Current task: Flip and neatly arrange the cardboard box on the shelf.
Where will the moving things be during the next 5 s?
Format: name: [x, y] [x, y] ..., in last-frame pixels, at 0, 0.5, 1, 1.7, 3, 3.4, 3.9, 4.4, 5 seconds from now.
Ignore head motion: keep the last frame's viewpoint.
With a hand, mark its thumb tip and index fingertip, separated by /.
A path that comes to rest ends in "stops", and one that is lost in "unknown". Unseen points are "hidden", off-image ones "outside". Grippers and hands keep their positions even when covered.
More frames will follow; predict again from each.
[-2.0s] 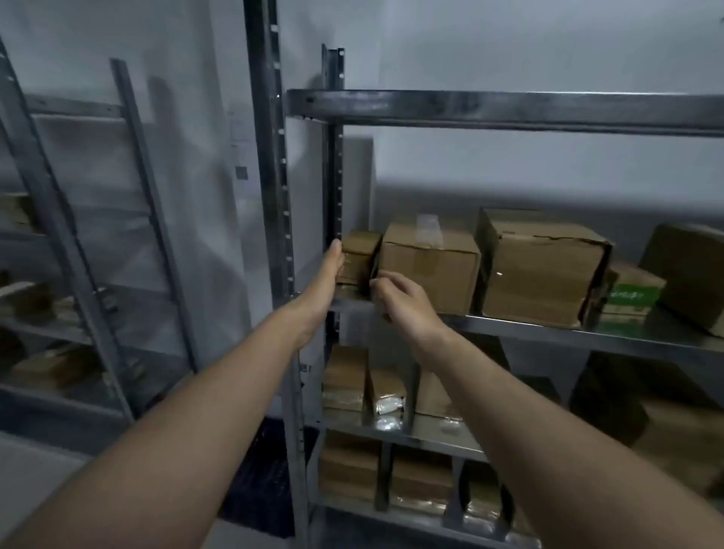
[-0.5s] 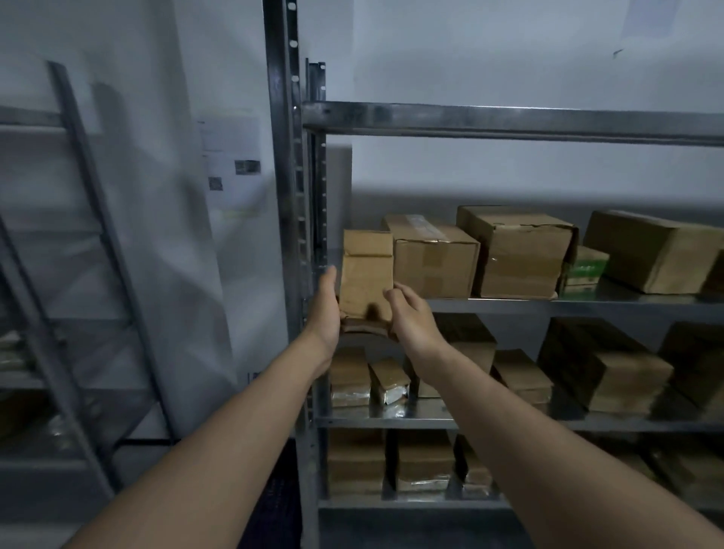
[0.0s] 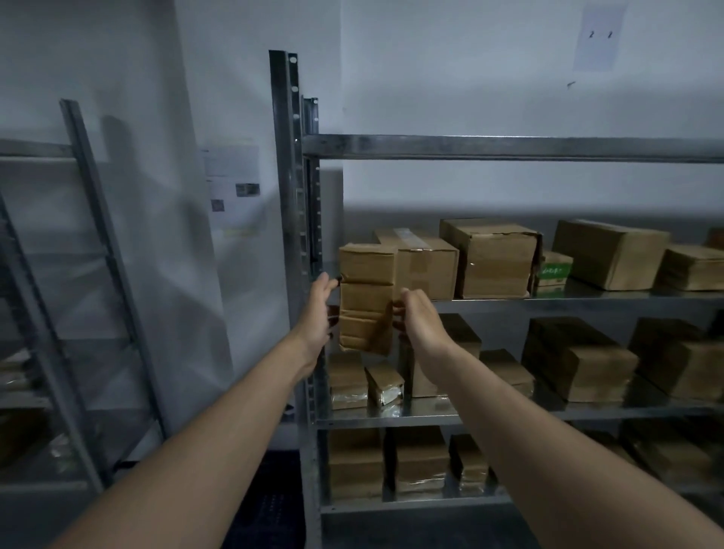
small brown box with handwritten label: [366, 298] [377, 286] [379, 283] [388, 282] [389, 264] [381, 265] [353, 261] [347, 252] [352, 252]
left hand: [323, 275]/[339, 279] [324, 263]/[344, 273] [325, 254]/[353, 268] [329, 248]/[362, 273] [336, 253]/[364, 271] [342, 259]/[353, 265] [328, 256]/[337, 263] [339, 250]/[351, 256] [357, 194]/[363, 209]
right hand: [402, 291]/[391, 302] [407, 279]/[397, 283] [413, 284]/[401, 280] [427, 283]/[410, 283] [419, 294]/[406, 272] [408, 285]/[399, 265] [371, 270]/[365, 264] [358, 261]/[350, 257] [371, 203]/[379, 203]

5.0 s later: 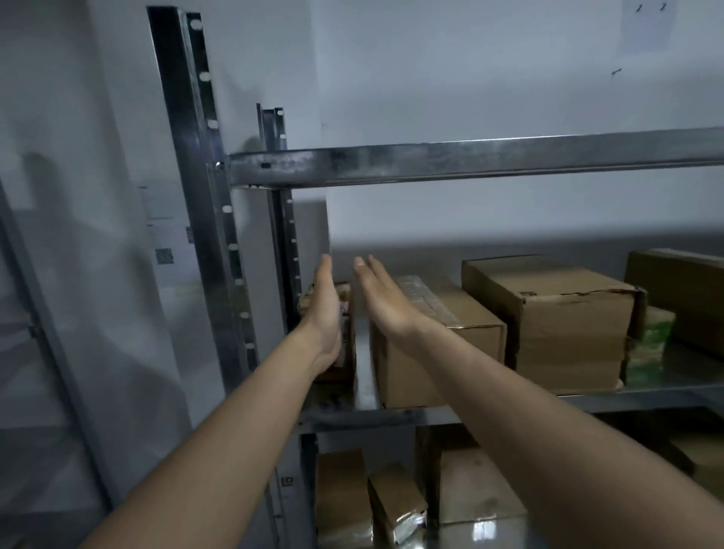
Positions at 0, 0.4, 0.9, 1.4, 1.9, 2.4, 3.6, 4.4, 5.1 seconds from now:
large brown box with split label: [439, 343] [434, 345] [438, 366] [465, 390] [543, 414] [586, 403] [573, 427] [584, 379] [485, 330]
left hand: [330, 248]/[347, 264] [393, 296]/[401, 320] [391, 378]/[392, 366] [385, 454]/[394, 448] [423, 443]/[432, 412] [465, 436]/[506, 439] [461, 430]/[522, 461] [501, 392]/[513, 410] [426, 352]/[409, 342]
right hand: [357, 259]/[372, 254] [457, 307]/[454, 323] [488, 322]/[503, 342] [593, 389]/[590, 398] outside/[659, 412] outside outside outside/[715, 395] [619, 330]/[585, 352]

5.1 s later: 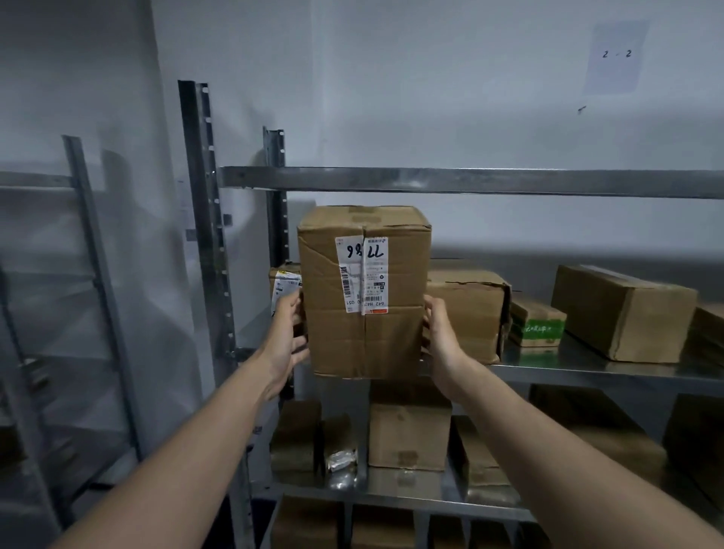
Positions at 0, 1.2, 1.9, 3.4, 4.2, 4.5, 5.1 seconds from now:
large brown box with split label: [364, 293] [361, 282] stops
large brown box with blue-marked label and number 5: [468, 310] [468, 310] [470, 302] [600, 334] [597, 303] [592, 330] [574, 342]
left hand: [296, 289]/[306, 291] [332, 221]/[346, 226] [425, 265]/[422, 271] [493, 321]/[512, 328] [503, 298]/[531, 319] [505, 290]/[526, 311] [514, 286]/[508, 321]
right hand: [431, 296]/[408, 307] [399, 213]/[407, 225] [518, 274]/[504, 290] [680, 339]/[640, 335] [683, 329]/[649, 323] [666, 325]/[623, 331] [643, 342]/[619, 326]

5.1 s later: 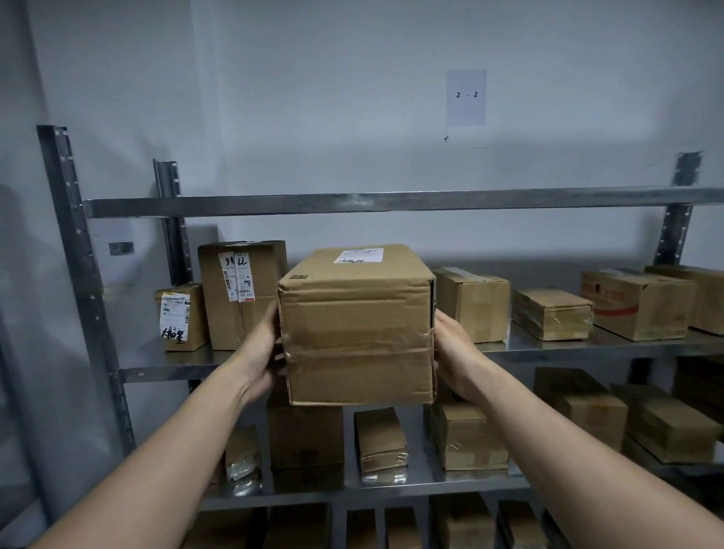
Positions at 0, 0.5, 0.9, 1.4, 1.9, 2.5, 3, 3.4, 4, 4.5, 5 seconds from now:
large brown box with blue-marked label and number 5: [358, 325] [365, 309] [373, 298] [356, 296] [338, 294] stops
small box with green tape: [408, 318] [408, 318] [408, 318] [408, 318] [408, 318] [408, 318] [408, 318] [403, 313] [414, 310] [441, 304] [490, 309]
left hand: [281, 285]/[310, 314] [305, 299]/[324, 313] [313, 314]/[327, 318] [305, 309]/[322, 305] [292, 297]/[302, 295] [289, 310]/[295, 303] [374, 300]/[393, 304] [392, 306]/[404, 306] [388, 309]/[402, 308] [412, 307]/[422, 315] [455, 300]/[463, 306]
right hand: [414, 321]/[402, 311] [418, 307]/[406, 304] [423, 313]/[414, 300] [410, 291]/[398, 286] [382, 295]/[363, 303] [375, 285]/[369, 286] [423, 282]/[407, 283] [428, 299]/[414, 309] [441, 306]/[429, 309] [482, 309]/[468, 312] [538, 304]/[513, 303]

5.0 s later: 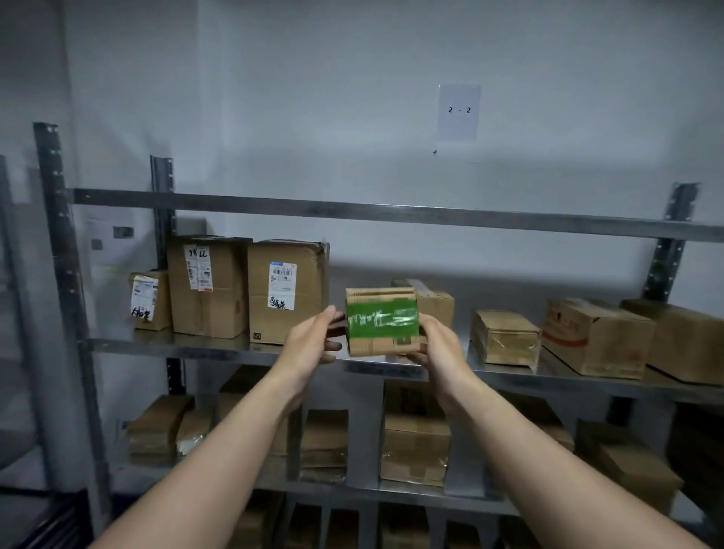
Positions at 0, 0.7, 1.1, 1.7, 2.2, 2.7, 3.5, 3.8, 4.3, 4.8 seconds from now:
small box with green tape: [382, 321] [382, 302] [377, 300] [361, 310] stops
medium taped brown box marked 7786: [432, 304] [432, 304] [432, 304] [432, 304] [432, 304] [432, 304] [429, 314] [429, 303] [432, 316] [457, 304]
left hand: [330, 307]/[347, 315] [355, 304]/[357, 299] [351, 321]/[351, 302] [345, 327]/[346, 316] [345, 321]/[344, 313] [348, 280]/[356, 269] [412, 290]/[410, 284] [403, 300]/[409, 309] [390, 312]/[402, 312] [419, 305]/[423, 313]
right hand: [420, 321]/[400, 317] [417, 315]/[408, 300] [410, 319]/[405, 292] [368, 327]/[372, 310] [362, 323]/[366, 308] [374, 275]/[381, 263] [455, 302]/[449, 308] [449, 321]/[458, 305] [472, 333]/[460, 336] [501, 314]/[484, 316]

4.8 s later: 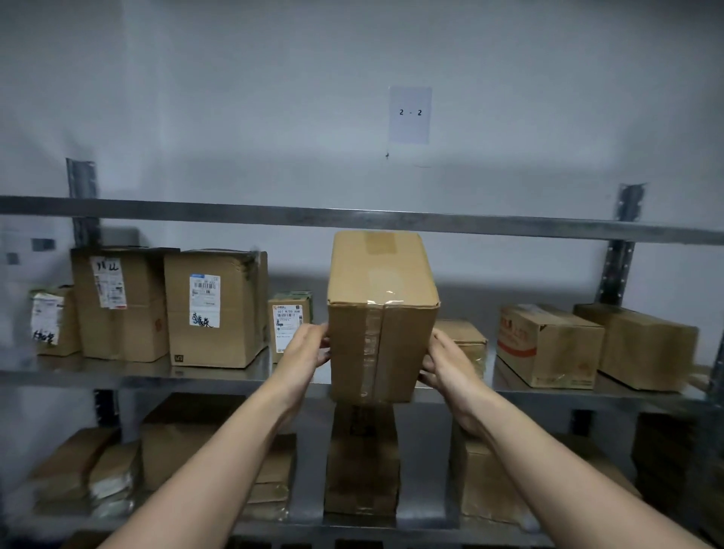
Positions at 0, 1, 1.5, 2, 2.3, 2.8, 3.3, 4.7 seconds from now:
medium taped brown box marked 7786: [381, 317] [390, 324] [383, 316] [388, 319] [378, 325] [366, 320] stops
flat taped brown box: [463, 343] [463, 343] [463, 343] [463, 343] [463, 343] [463, 343] [463, 343] [501, 345]
left hand: [328, 320]/[339, 329] [338, 317]/[357, 324] [336, 322]/[349, 320] [331, 316]/[356, 333] [332, 323]/[348, 321] [339, 324]/[340, 322] [354, 272]/[361, 270] [488, 329]/[502, 333]
right hand: [425, 327]/[409, 331] [427, 326]/[421, 312] [418, 334]/[417, 312] [420, 335]/[413, 320] [403, 341]/[396, 329] [390, 327]/[369, 335] [413, 282]/[404, 279] [540, 346]/[535, 331]

